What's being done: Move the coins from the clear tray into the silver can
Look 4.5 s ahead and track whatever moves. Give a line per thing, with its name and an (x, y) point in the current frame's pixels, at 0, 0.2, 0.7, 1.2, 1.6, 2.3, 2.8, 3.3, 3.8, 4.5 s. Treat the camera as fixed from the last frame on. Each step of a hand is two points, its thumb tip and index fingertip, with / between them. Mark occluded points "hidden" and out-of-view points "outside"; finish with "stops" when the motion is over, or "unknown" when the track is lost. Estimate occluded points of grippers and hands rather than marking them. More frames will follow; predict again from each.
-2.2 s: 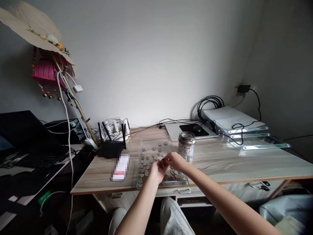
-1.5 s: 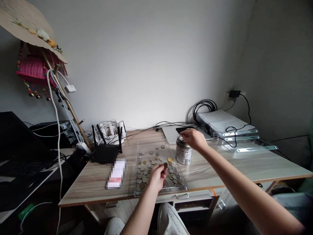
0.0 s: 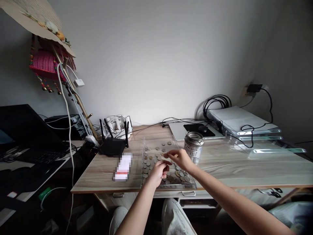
small silver coin: (165, 154) (185, 130) (191, 136) hidden hidden hidden hidden hidden hidden hidden
left hand: (167, 163)/(170, 164) (166, 169)/(169, 163) (167, 163)/(168, 166) (164, 162)/(166, 163) (166, 169)/(169, 164) (164, 168)/(166, 162) (165, 166)/(164, 160) (162, 162)/(162, 158) (163, 163)/(163, 158) (154, 157)/(161, 157)
right hand: (169, 153)/(166, 157) (187, 131)/(183, 131) (194, 135)/(190, 135) (167, 159)/(164, 161) (197, 136)/(195, 136) (177, 145)/(174, 146) (197, 136)/(195, 137) (165, 163)/(160, 163) (172, 151)/(172, 153) (179, 145)/(176, 145)

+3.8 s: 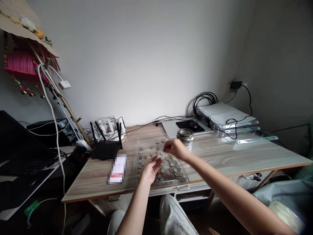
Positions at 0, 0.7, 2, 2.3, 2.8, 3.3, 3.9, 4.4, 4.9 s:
left hand: (157, 160)/(157, 156) (148, 155)/(156, 155) (159, 150)/(155, 144) (156, 168)/(157, 161) (165, 179)/(165, 174) (164, 181)/(167, 178) (164, 180)/(166, 181) (162, 181)/(165, 181) (161, 158)/(161, 159)
right hand: (165, 148)/(165, 150) (171, 142)/(169, 142) (157, 147)/(155, 145) (162, 167)/(160, 160) (179, 177)/(168, 165) unknown

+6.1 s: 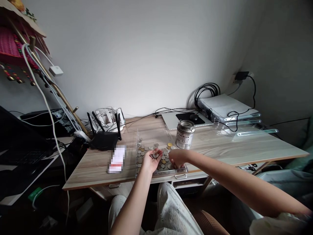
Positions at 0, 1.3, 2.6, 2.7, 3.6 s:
left hand: (153, 151)/(156, 149) (159, 151)/(158, 152) stops
right hand: (178, 165)/(176, 168) (182, 125)/(180, 126) (166, 147)/(162, 146) (162, 157)/(156, 157) (173, 132)/(171, 131)

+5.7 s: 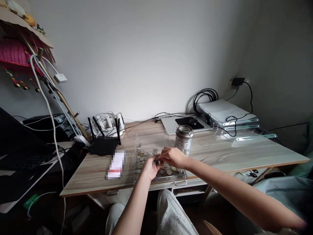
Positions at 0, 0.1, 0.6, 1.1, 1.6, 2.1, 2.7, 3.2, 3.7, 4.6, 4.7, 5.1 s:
left hand: (157, 157)/(159, 154) (157, 157)/(160, 154) (155, 154)/(160, 154) (153, 153)/(158, 155) (154, 153)/(160, 154) (151, 152)/(157, 154) (152, 152)/(160, 153) (151, 152)/(159, 152) (151, 152)/(159, 152) (154, 145)/(150, 144) (154, 151)/(150, 149) (153, 168)/(151, 162)
right hand: (162, 158)/(162, 159) (168, 145)/(165, 147) (184, 128)/(181, 128) (160, 159)/(157, 161) (187, 129)/(185, 129) (154, 167)/(155, 167) (184, 129)/(183, 129) (181, 130)/(179, 129) (167, 147)/(163, 148) (156, 155)/(157, 152) (157, 160)/(160, 157) (165, 173)/(165, 168)

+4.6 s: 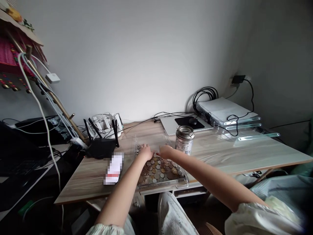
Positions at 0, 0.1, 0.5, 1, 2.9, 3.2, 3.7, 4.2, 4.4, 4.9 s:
handful of coins: hidden hidden hidden (149, 175) (161, 164) (161, 166) (159, 165) (157, 161) stops
left hand: (153, 146)/(149, 146) (154, 153)/(149, 151) (152, 170)/(151, 164) (149, 181)/(153, 182) (163, 160)/(163, 161) (163, 166)/(164, 159) (163, 158)/(163, 160) (158, 156)/(159, 155) (159, 162)/(161, 155) (159, 157)/(159, 158)
right hand: (155, 157)/(157, 153) (157, 162)/(159, 159) (165, 176)/(165, 170) (170, 176)/(166, 177) (160, 157)/(157, 157) (180, 128)/(178, 128) (184, 128)/(181, 128) (160, 153)/(157, 154) (177, 131)/(175, 132) (182, 133)/(178, 126)

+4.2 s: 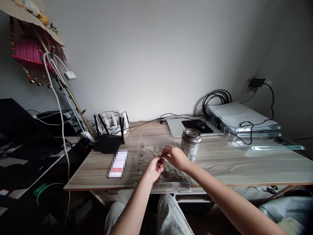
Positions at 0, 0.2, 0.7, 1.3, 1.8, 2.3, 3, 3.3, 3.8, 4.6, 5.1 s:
handful of coins: (160, 163) (163, 164) (161, 163) (159, 162) (157, 163) (157, 163) (152, 162) (153, 163) (156, 164) (154, 164) hidden
left hand: (162, 158)/(163, 157) (162, 163)/(164, 157) (163, 158)/(163, 160) (159, 156)/(159, 156) (157, 162)/(158, 154) (157, 157)/(158, 156) (151, 160)/(149, 153) (153, 158)/(151, 153) (152, 156)/(157, 154) (146, 154)/(153, 151) (158, 156)/(162, 154)
right hand: (164, 154)/(161, 156) (183, 134)/(181, 135) (189, 136)/(184, 129) (171, 136)/(168, 125) (174, 131)/(171, 132) (178, 130)/(174, 128) (158, 157)/(155, 156) (157, 160)/(153, 160) (170, 136)/(167, 137) (158, 163)/(156, 166) (189, 126)/(187, 128)

